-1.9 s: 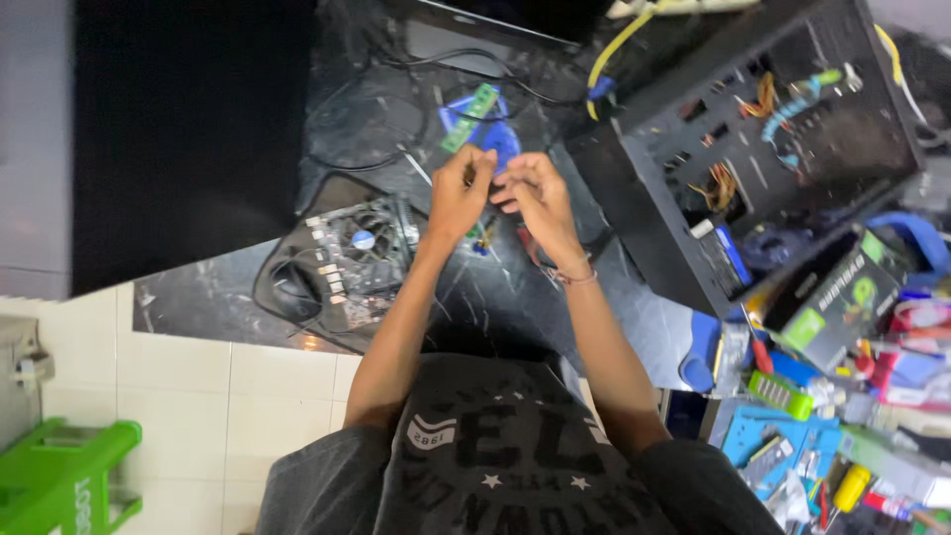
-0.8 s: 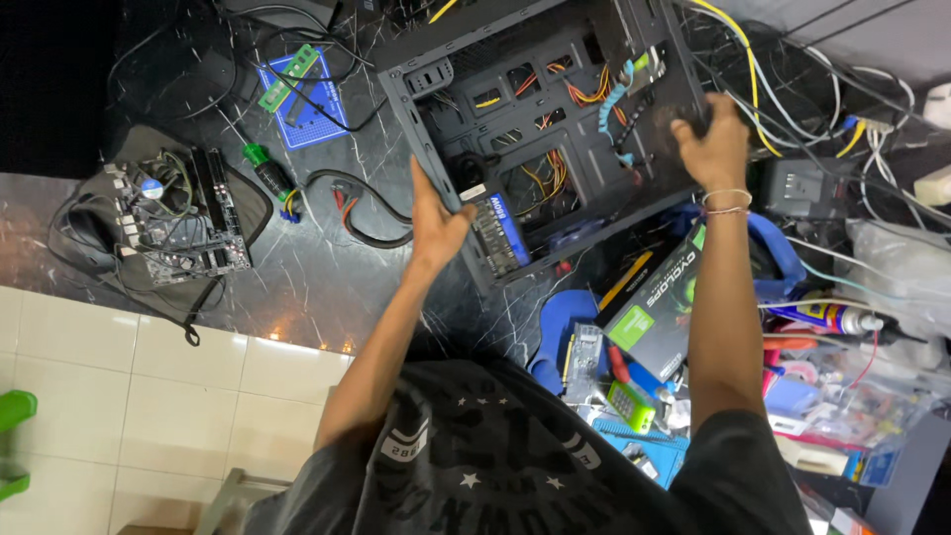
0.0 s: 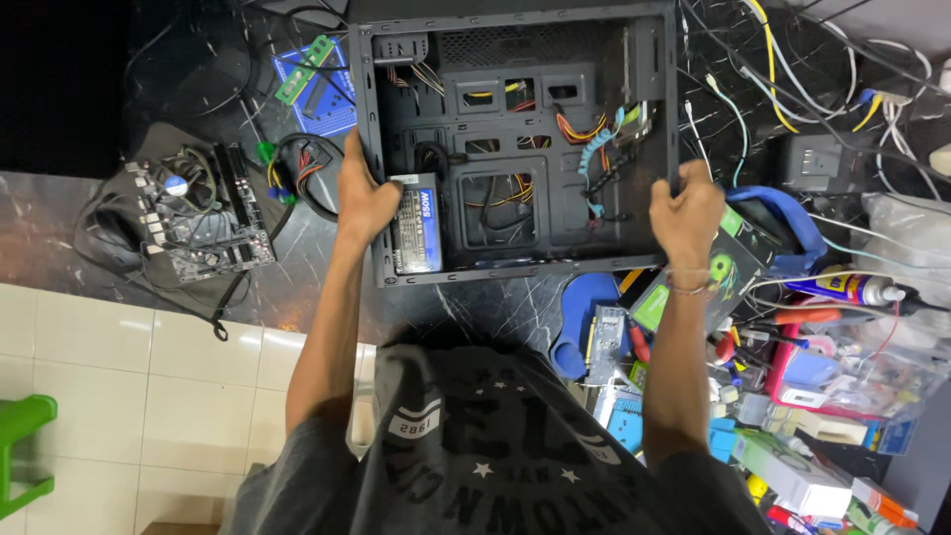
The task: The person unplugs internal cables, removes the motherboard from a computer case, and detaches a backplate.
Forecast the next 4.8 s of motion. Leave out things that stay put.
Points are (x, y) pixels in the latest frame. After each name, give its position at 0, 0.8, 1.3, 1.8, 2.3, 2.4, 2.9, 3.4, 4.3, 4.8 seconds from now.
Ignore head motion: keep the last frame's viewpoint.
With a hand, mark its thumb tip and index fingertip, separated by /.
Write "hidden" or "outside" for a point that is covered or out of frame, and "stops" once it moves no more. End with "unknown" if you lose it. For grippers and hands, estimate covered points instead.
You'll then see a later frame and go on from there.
black open computer case: (517, 146) (487, 237) (488, 255) (474, 241) (490, 226) (488, 227) (500, 227) stops
left hand: (395, 180)/(365, 113) (345, 189)/(369, 128) (398, 144)/(445, 117) (467, 115)/(500, 104) (497, 112)/(530, 99) (493, 124)/(530, 96) (451, 259)/(445, 266) (388, 297)/(394, 289) (145, 257)/(103, 235) (141, 253)/(108, 223)
right hand: (666, 186)/(675, 180) (566, 356)/(577, 358) (486, 391)/(493, 412) (410, 392)/(424, 410) (411, 381)/(413, 384) (437, 367)/(432, 384) (472, 300)/(469, 289) (433, 281)/(431, 273) (193, 196)/(240, 191) (135, 193)/(221, 187)

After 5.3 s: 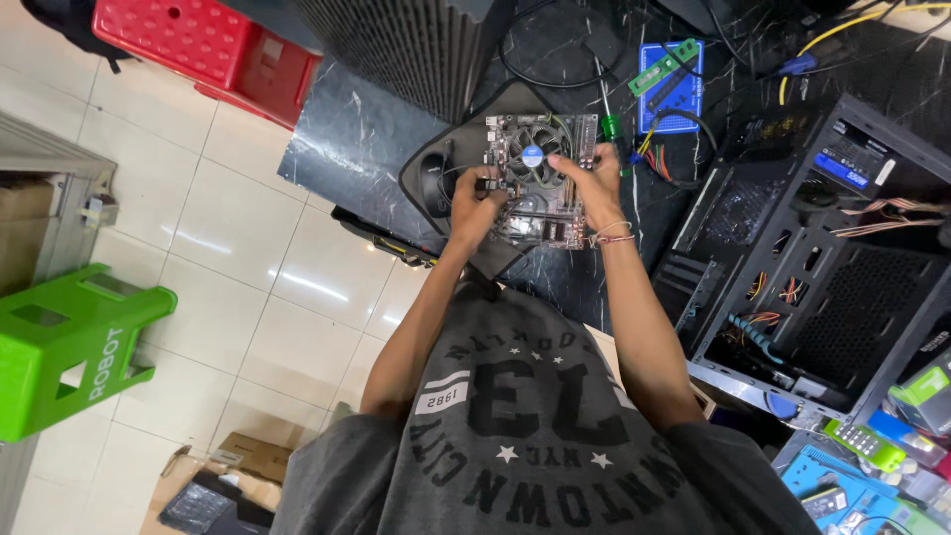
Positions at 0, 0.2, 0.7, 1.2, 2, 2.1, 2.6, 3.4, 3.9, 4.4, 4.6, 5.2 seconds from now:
motherboard with CPU fan: (541, 178) (557, 171) (653, 139) (867, 255) (831, 292) (819, 284) (793, 270) (800, 266) (768, 257) (765, 257) (761, 255) (755, 252)
left hand: (503, 191)/(491, 171) (503, 190)/(493, 187) (517, 229)/(481, 181) (737, 244)/(750, 236) (799, 324)/(750, 281) (784, 315)/(735, 271) (700, 336)/(679, 299) (712, 336)/(684, 319) (711, 307)/(688, 281) (712, 306)/(686, 268) (716, 310)/(685, 272) (713, 317)/(677, 275)
right hand: (555, 156)/(587, 152) (577, 151)/(605, 148) (675, 144)/(710, 160) (947, 269)/(936, 278) (874, 259)/(856, 266) (866, 253)/(834, 257) (849, 243)/(826, 248) (850, 245)/(822, 239) (832, 243)/(800, 234) (825, 242)/(794, 236) (818, 239)/(786, 234) (807, 237)/(803, 238)

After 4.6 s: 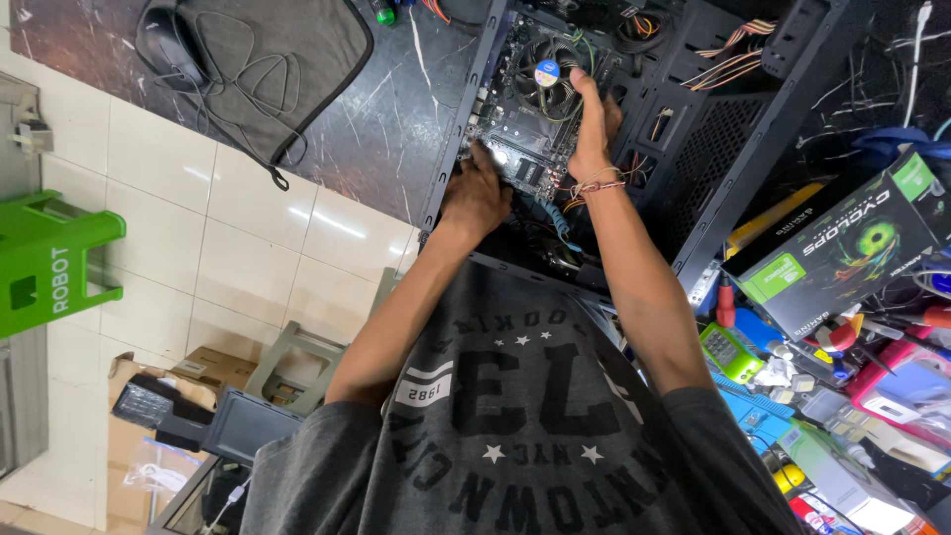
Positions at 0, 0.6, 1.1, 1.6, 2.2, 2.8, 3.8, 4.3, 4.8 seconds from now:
motherboard with CPU fan: (535, 108) (534, 107) (531, 106) (531, 102) (539, 101) (543, 97) stops
left hand: (512, 190)/(474, 143) (514, 200)/(472, 150) (522, 198)/(496, 160) (524, 222)/(536, 212) (552, 149)/(554, 108) (568, 119)/(566, 48) (564, 128)/(564, 50) (566, 128)/(565, 45) (563, 121)/(569, 49)
right hand: (575, 74)/(578, 81) (576, 76)/(605, 86) (578, 72)/(601, 84) (582, 70)/(596, 91) (571, 91)/(603, 80) (586, 98)/(599, 83) (580, 104)/(603, 95) (578, 102)/(603, 89) (586, 96)/(615, 86)

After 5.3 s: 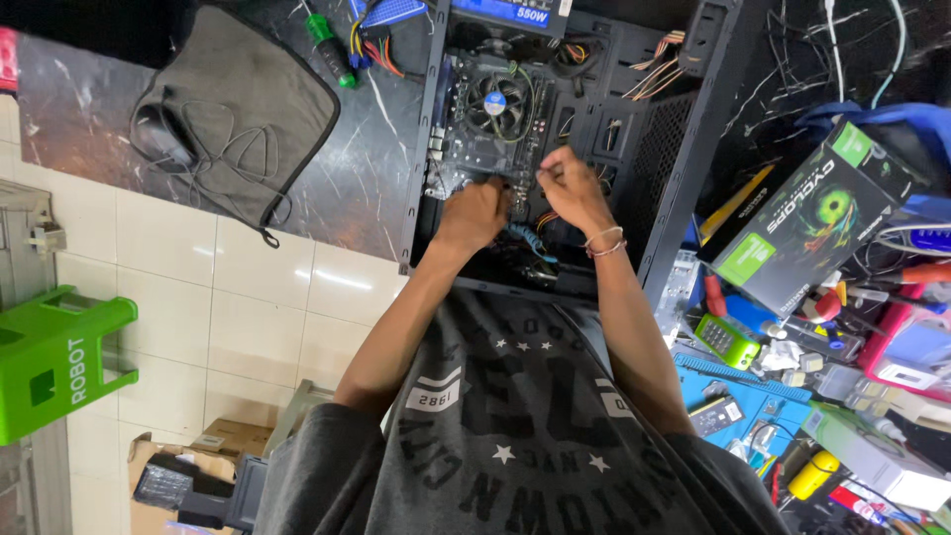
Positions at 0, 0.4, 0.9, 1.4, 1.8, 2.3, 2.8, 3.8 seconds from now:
left hand: (515, 195)/(498, 197) (493, 215)/(483, 203) (492, 210)/(477, 175) (492, 209)/(492, 166) (493, 209)/(490, 168) (492, 209)/(488, 176) (496, 209)/(488, 177) (503, 196)/(501, 179)
right hand: (540, 175)/(544, 168) (537, 181)/(536, 177) (548, 174)/(544, 156) (564, 144)/(554, 132) stops

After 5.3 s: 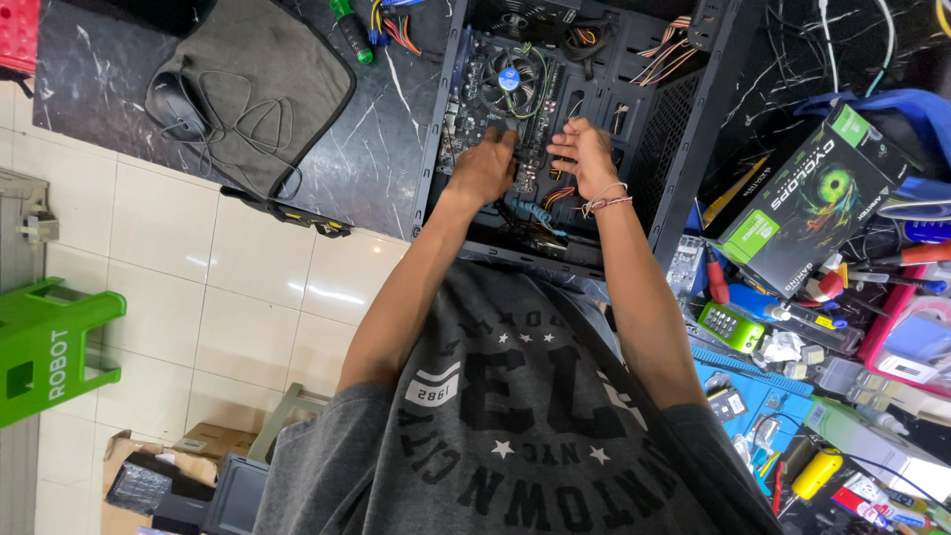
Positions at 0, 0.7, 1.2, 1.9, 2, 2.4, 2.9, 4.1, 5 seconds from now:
left hand: (513, 162)/(512, 146) (514, 167)/(507, 158) (511, 146)/(516, 137) (368, 100)/(375, 93) (348, 100)/(355, 94) (320, 82)/(326, 74) (307, 86)/(315, 84) (417, 6)/(427, 7) (460, 125)/(466, 120)
right hand: (570, 120)/(562, 128) (557, 124)/(554, 129) (537, 123)/(535, 132) (445, 81)/(442, 89) (431, 72)/(430, 72) (414, 46)/(413, 56) (359, 54)/(361, 66) (448, 17)/(449, 14) (531, 118)/(524, 129)

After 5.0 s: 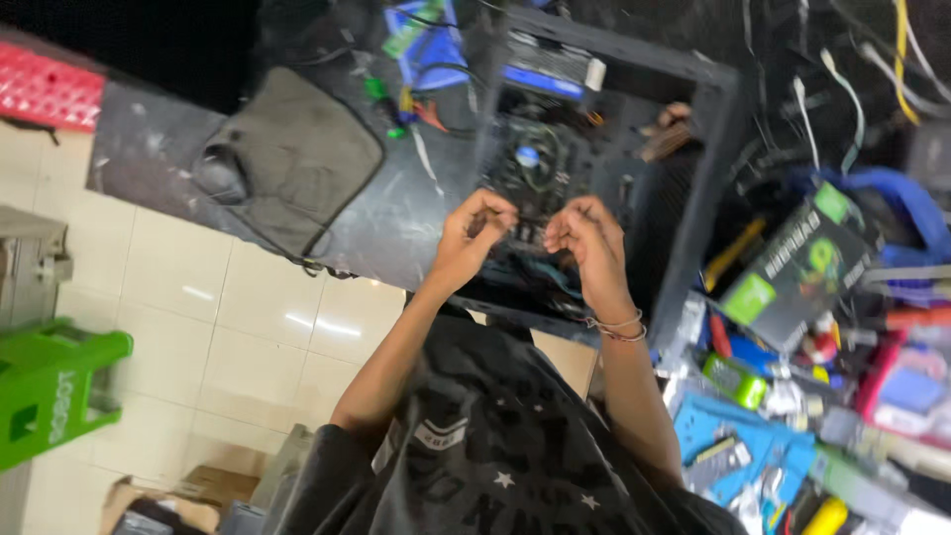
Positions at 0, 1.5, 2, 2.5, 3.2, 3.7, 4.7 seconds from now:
small flat dark gray rectangular device: hidden (325, 14) outside outside outside outside outside
left hand: (507, 215)/(512, 211) (283, 34)/(291, 27) outside outside outside outside outside
right hand: (571, 211)/(563, 219) (353, 20)/(356, 17) outside outside outside outside outside

